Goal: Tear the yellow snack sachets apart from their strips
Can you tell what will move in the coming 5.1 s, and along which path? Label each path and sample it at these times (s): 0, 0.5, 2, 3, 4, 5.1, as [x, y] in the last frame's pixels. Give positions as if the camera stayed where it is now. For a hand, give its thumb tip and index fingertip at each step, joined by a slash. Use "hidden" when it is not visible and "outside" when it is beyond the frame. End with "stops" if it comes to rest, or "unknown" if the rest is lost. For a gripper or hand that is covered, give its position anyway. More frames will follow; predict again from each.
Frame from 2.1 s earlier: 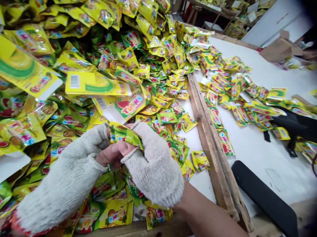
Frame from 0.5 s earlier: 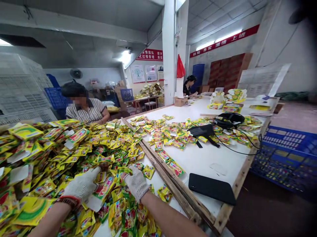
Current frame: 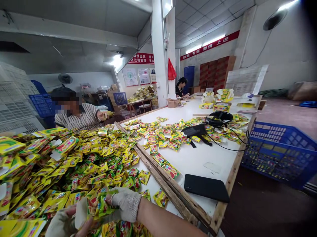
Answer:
yellow watermelon-print carton: [93, 203] [93, 205] [92, 201] [118, 217] [115, 204] [155, 134]
small bunch of yellow-green sachets: [103, 204] [114, 193] [109, 194] [113, 208] hidden hidden
right hand: [102, 202]/[101, 200] [112, 191]/[114, 190] [105, 201]/[105, 198] [110, 210]/[109, 207] [99, 217]/[106, 222] [132, 212]/[133, 208]

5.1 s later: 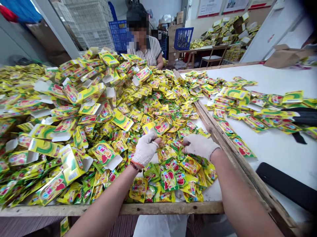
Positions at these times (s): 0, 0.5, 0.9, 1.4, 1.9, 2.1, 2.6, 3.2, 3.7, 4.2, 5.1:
yellow watermelon-print carton: [156, 128] [156, 128] [156, 128] [159, 127] [157, 126] [164, 124] [153, 127] stops
small bunch of yellow-green sachets: hidden [187, 127] [169, 137] [182, 132] [170, 138] [177, 137] [183, 131] [171, 140] [169, 141] [165, 146] [177, 139]
left hand: [159, 140]/[157, 144] [160, 137]/[157, 132] [166, 138]/[162, 134] [163, 136]/[160, 127] [158, 136]/[158, 133] [157, 147]/[158, 127] [159, 147]/[158, 137] [161, 151]/[159, 137] [159, 151]/[159, 139] [160, 151]/[163, 139] [155, 148]/[162, 142]
right hand: [184, 151]/[184, 149] [187, 129]/[186, 127] [171, 135]/[173, 137] [180, 129]/[180, 126] [169, 137]/[167, 133] [174, 137]/[172, 134] [180, 133]/[178, 131] [172, 136]/[172, 133] [173, 139]/[175, 144] [165, 148]/[170, 152] [178, 142]/[175, 137]

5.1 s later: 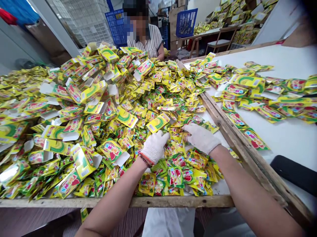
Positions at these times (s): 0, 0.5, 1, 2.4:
small bunch of yellow-green sachets: [184, 134] [170, 139] [170, 139] [176, 133]
left hand: [161, 144]/[169, 138] [172, 137]/[165, 138] [168, 131]/[166, 133] [172, 136]/[167, 137]
right hand: [185, 137]/[182, 132] [171, 139]/[178, 142] [173, 138]/[177, 142] [179, 131]/[182, 133]

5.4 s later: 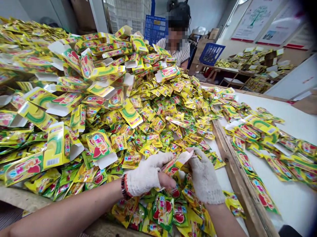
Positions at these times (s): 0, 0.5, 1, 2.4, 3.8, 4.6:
yellow watermelon-print carton: [176, 165] [177, 165] [177, 163] [172, 159] hidden [183, 151]
right hand: [188, 152]/[186, 158] [189, 155]/[183, 156] [187, 154]/[188, 157] [183, 155]/[181, 154] [198, 150]/[201, 149] [185, 152]/[189, 158]

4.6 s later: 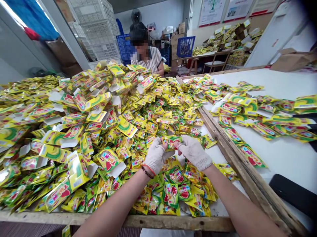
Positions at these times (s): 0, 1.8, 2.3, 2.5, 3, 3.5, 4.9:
yellow watermelon-print carton: [171, 143] hidden hidden hidden [165, 148] [170, 150] [166, 143]

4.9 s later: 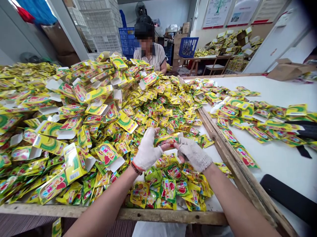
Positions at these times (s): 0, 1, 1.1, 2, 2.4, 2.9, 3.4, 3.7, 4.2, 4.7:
green watermelon snack sachet: hidden hidden hidden hidden [183, 137] [182, 140] [171, 145] [170, 147] [179, 141] [183, 136]
left hand: [170, 146]/[164, 134] [153, 149]/[157, 149] [155, 150]/[160, 149] [157, 155]/[157, 154] [149, 151]/[148, 154] [154, 157]/[156, 156] [165, 142]/[158, 144] [169, 148]/[160, 145] [143, 139]/[148, 130] [151, 134]/[148, 127]
right hand: [172, 146]/[175, 150] [177, 147]/[175, 147] [178, 142]/[175, 136] [180, 142]/[179, 138] [182, 139]/[183, 137] [181, 140]/[184, 140] [170, 145]/[170, 144] [171, 146]/[168, 143] [175, 140]/[173, 137] [181, 135]/[180, 132]

